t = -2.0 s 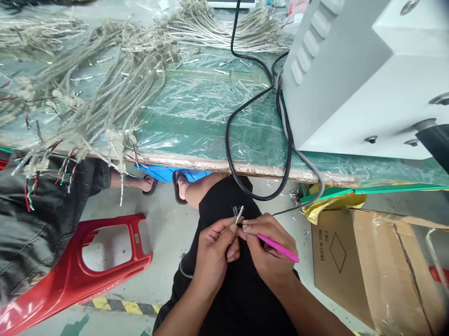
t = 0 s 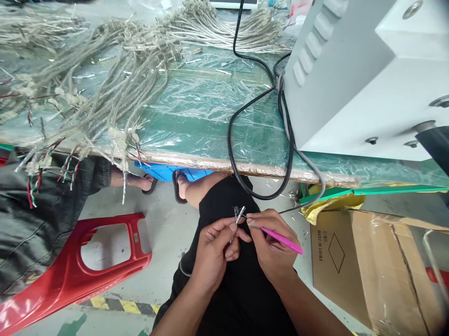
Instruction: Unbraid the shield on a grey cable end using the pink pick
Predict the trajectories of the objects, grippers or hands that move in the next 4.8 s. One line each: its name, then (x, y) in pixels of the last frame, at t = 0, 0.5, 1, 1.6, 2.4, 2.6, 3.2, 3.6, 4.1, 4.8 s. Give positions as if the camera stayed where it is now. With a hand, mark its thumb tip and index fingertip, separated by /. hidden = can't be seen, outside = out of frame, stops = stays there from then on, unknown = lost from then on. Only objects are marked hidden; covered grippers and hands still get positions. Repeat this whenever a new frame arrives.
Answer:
pink pick: (276, 235) (274, 235) (271, 239) (277, 244) (273, 238) (273, 236) (279, 233) (282, 243) (279, 237) (292, 226)
left hand: (237, 223)/(245, 218) (237, 223)/(245, 221) (240, 224)/(247, 227) (241, 218)/(247, 214) (239, 219)/(247, 214) (240, 219)/(248, 214) (242, 218)/(250, 216) (241, 222)/(247, 219) (240, 221)/(246, 218) (240, 224)/(246, 226)
right hand: (252, 221)/(249, 226) (250, 222)/(246, 226) (248, 221)/(244, 224) (251, 226)/(248, 228) (251, 222)/(246, 224) (252, 221)/(247, 221) (267, 213)/(259, 213) (253, 224)/(255, 228) (253, 223)/(255, 227) (270, 210)/(267, 214)

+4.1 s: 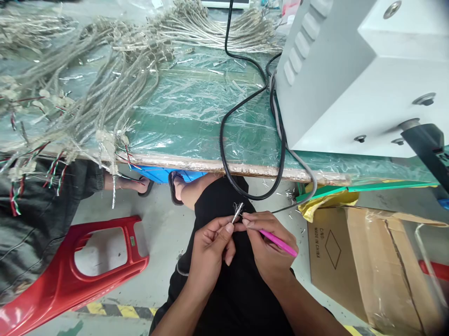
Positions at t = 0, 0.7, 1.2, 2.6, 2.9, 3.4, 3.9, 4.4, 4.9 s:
pink pick: (272, 237) (285, 225) (271, 242) (285, 236) (272, 240) (271, 241) (271, 227) (285, 228) (272, 240)
right hand: (247, 223)/(248, 228) (264, 210)/(260, 214) (244, 225)/(244, 232) (256, 218)/(258, 223) (245, 225)/(246, 231) (245, 226)/(244, 231) (249, 215)/(250, 219) (257, 212)/(260, 216) (245, 227)/(245, 234)

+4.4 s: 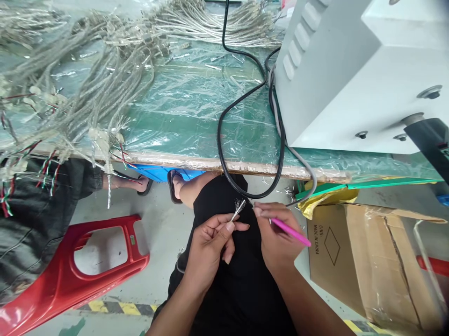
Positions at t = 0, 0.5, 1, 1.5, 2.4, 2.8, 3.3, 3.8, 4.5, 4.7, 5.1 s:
pink pick: (284, 227) (271, 239) (270, 238) (270, 223) (270, 242) (269, 239) (264, 245) (287, 218) (270, 251) (270, 250) (272, 237)
right hand: (256, 211)/(259, 215) (243, 226)/(243, 233) (243, 225)/(243, 232) (248, 212)/(247, 218) (242, 227)/(241, 234) (244, 224)/(241, 232) (247, 221)/(241, 230) (269, 205)/(261, 208) (245, 229)/(240, 240) (245, 229)/(240, 240) (249, 221)/(245, 227)

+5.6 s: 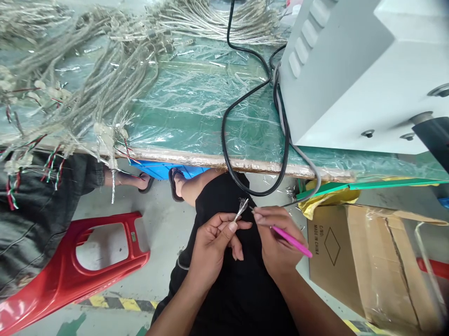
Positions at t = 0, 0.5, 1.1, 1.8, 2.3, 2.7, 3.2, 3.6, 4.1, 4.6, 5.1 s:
pink pick: (286, 236) (275, 243) (275, 243) (275, 218) (279, 245) (275, 243) (273, 239) (276, 243) (274, 242) (274, 244) (274, 240)
right hand: (256, 217)/(257, 223) (248, 229)/(246, 238) (247, 229)/(245, 237) (258, 205)/(255, 209) (249, 230)/(248, 238) (248, 230)/(245, 237) (250, 226)/(246, 231) (248, 229)/(247, 236) (249, 228)/(245, 235) (248, 230)/(245, 238) (251, 226)/(247, 233)

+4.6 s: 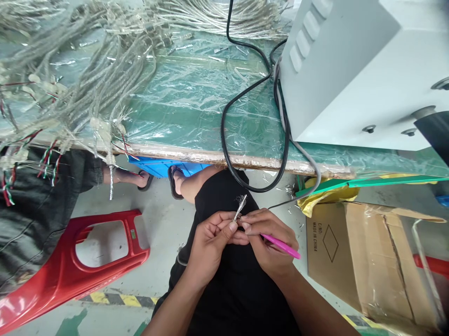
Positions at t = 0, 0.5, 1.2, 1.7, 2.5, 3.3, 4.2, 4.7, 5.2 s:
pink pick: (274, 240) (274, 236) (284, 224) (275, 243) (275, 237) (275, 241) (274, 225) (288, 205) (281, 241)
grey shielded cable: (234, 220) (235, 220) (234, 219) (235, 220) (235, 221) (235, 221) (237, 222) (243, 224) (237, 219)
right hand: (248, 226)/(244, 234) (250, 223)/(247, 230) (260, 208)/(259, 214) (246, 229)/(244, 237) (249, 224)/(245, 230) (248, 228)/(245, 236) (250, 213)/(248, 219) (267, 197)/(264, 200) (250, 225)/(250, 234)

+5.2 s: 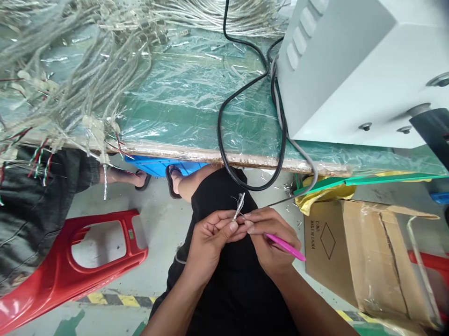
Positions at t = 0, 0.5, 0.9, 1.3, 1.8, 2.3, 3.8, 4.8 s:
pink pick: (278, 240) (275, 240) (274, 239) (275, 239) (269, 243) (270, 249) (271, 239) (276, 238)

